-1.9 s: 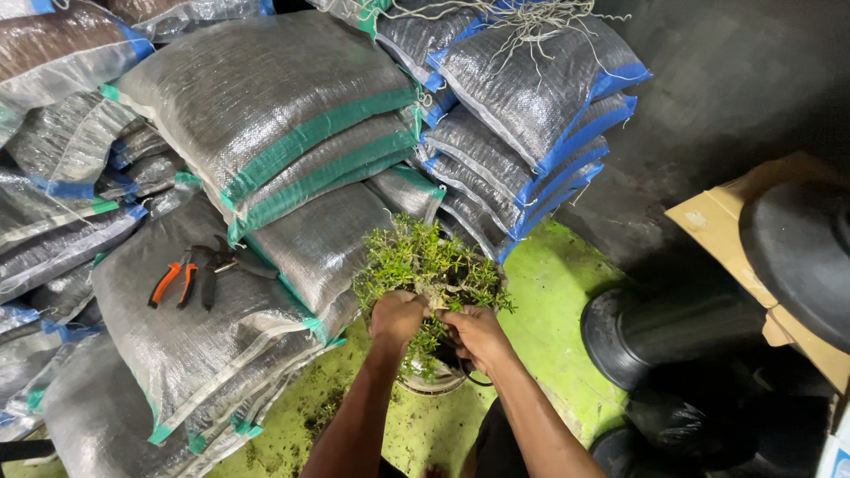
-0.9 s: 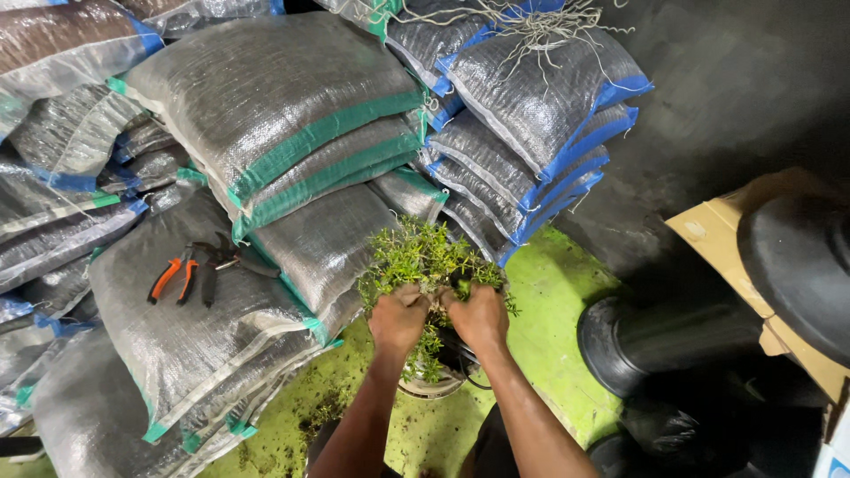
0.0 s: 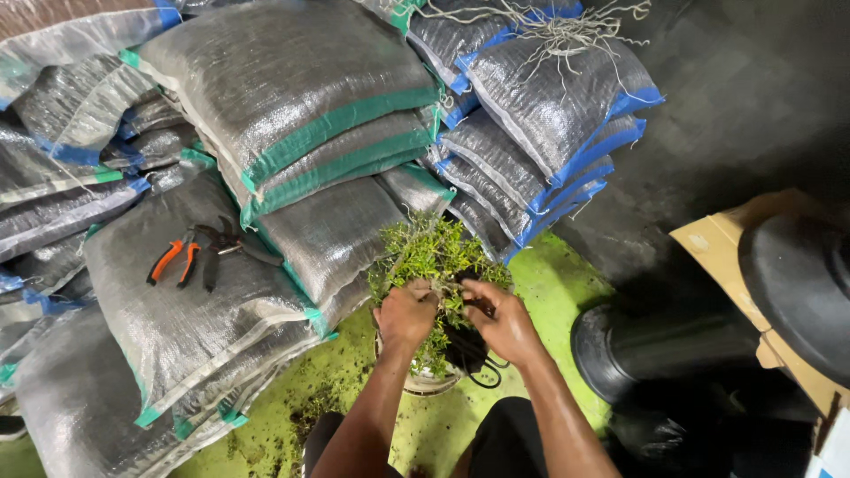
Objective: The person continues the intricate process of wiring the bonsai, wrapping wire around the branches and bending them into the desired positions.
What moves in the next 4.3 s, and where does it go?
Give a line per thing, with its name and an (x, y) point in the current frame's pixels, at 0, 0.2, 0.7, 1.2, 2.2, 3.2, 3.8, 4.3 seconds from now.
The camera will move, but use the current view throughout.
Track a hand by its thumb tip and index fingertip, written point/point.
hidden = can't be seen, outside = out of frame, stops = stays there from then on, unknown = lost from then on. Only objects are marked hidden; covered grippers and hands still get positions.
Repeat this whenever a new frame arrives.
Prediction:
left hand: (441, 301)/(437, 302) (444, 300)/(435, 293) (445, 303)/(434, 291) (445, 308)/(438, 307) (436, 303)/(438, 307) (441, 300)/(437, 309) (430, 303)/(427, 305) (423, 297)/(417, 296)
right hand: (470, 310)/(464, 283) (468, 303)/(457, 286) (461, 305)/(466, 308) (456, 310)/(464, 318) (460, 302)/(466, 314) (458, 308)/(464, 314) stops

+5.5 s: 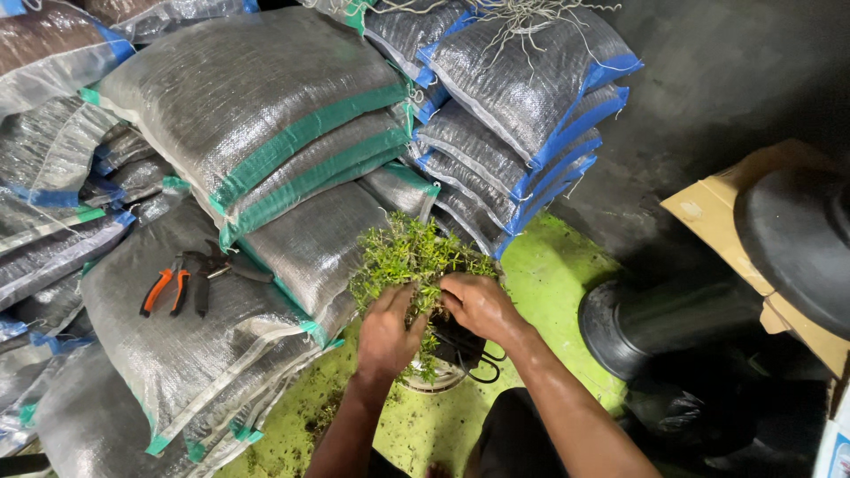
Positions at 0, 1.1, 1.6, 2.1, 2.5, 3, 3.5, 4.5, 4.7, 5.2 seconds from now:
left hand: (422, 314)/(415, 286) (421, 315)/(417, 287) (422, 315)/(418, 290) (423, 318)/(418, 293) (419, 315)/(417, 287) (414, 312)/(414, 307) (405, 313)/(413, 331) (412, 310)/(415, 302) (410, 311)/(418, 308) (418, 306)/(415, 311)
right hand: (444, 297)/(439, 294) (441, 296)/(438, 301) (441, 296)/(424, 290) (446, 293)/(428, 285) (442, 299)/(436, 295) (433, 312)/(426, 307) (428, 310)/(434, 320) (427, 307)/(421, 298) (424, 306)/(415, 298) (424, 305)/(417, 304)

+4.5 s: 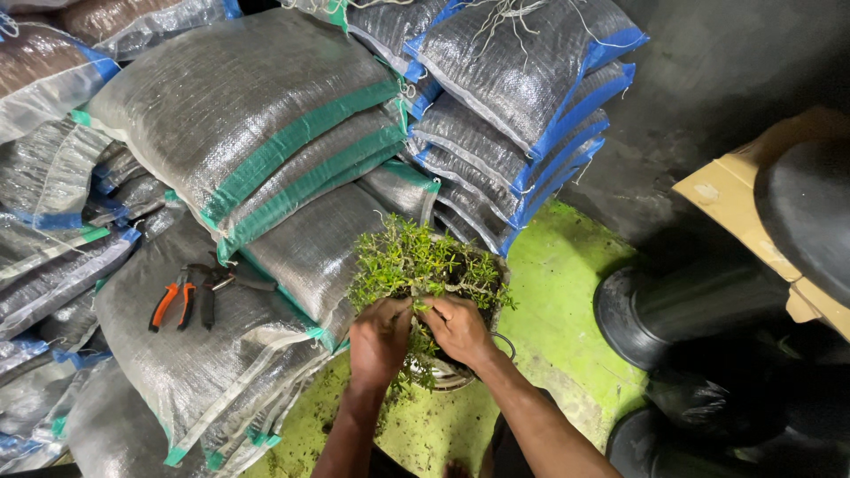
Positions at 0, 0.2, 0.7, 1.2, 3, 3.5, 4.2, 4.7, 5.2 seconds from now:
right hand: (427, 310)/(420, 301) (423, 311)/(413, 302) (424, 309)/(416, 308) (432, 328)/(423, 301) (495, 273)/(500, 260) (506, 315)/(509, 302) (505, 404)/(517, 377) (518, 433)/(522, 422) (507, 440)/(512, 430)

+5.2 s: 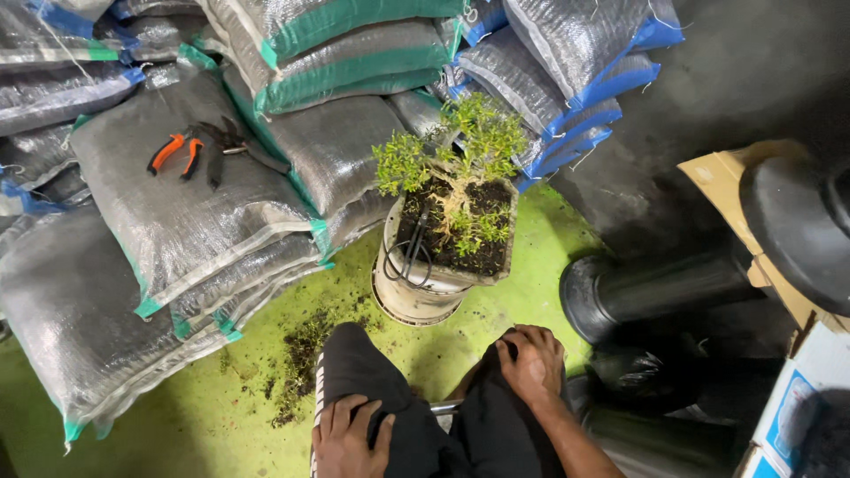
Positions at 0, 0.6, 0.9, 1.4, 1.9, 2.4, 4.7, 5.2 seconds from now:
black loop-handled scissors: (413, 250) (413, 247) (420, 245) (428, 270) (447, 248) (451, 243) (428, 250) (449, 328)
right hand: (499, 346)/(504, 340) (400, 263)/(426, 277) (406, 272)/(420, 280) (416, 269)/(429, 284) (435, 248)/(434, 260) (453, 242)/(434, 248) (430, 235)/(417, 251) (445, 345)/(454, 345)

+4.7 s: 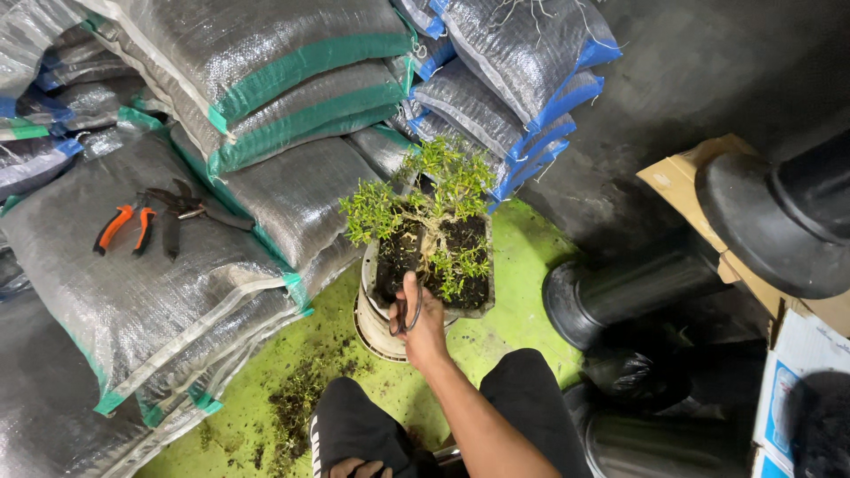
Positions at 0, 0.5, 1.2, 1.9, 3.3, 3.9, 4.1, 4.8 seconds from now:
black loop-handled scissors: (409, 292) (442, 366) (489, 378) (447, 264) (446, 257) (439, 246) (434, 245) (430, 238)
right hand: (410, 278)/(398, 296) (440, 386)/(449, 384) (479, 391)/(493, 390) (441, 271)/(467, 264) (438, 270)/(462, 252) (441, 259)/(458, 260) (429, 259)/(453, 244) (426, 252)/(445, 245)

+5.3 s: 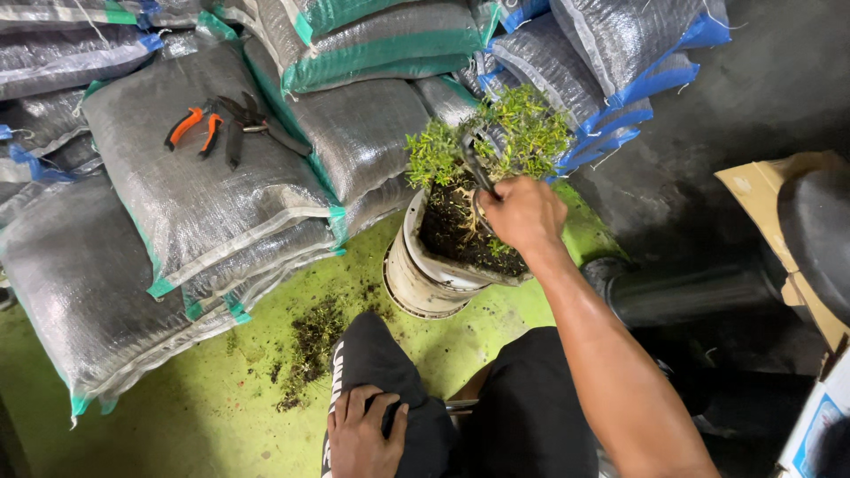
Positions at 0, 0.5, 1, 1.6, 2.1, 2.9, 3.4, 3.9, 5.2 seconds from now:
black loop-handled scissors: (481, 177) (474, 185) (481, 172) (465, 217) (455, 210) (460, 206) (470, 206) (458, 199) (459, 201)
right hand: (480, 191)/(488, 202) (466, 198)/(495, 192) (478, 185)/(493, 196) (463, 234)/(494, 228) (452, 227)/(480, 222) (457, 223)/(486, 215) (470, 224)/(498, 215) (454, 214)/(485, 213) (458, 215)/(484, 215)

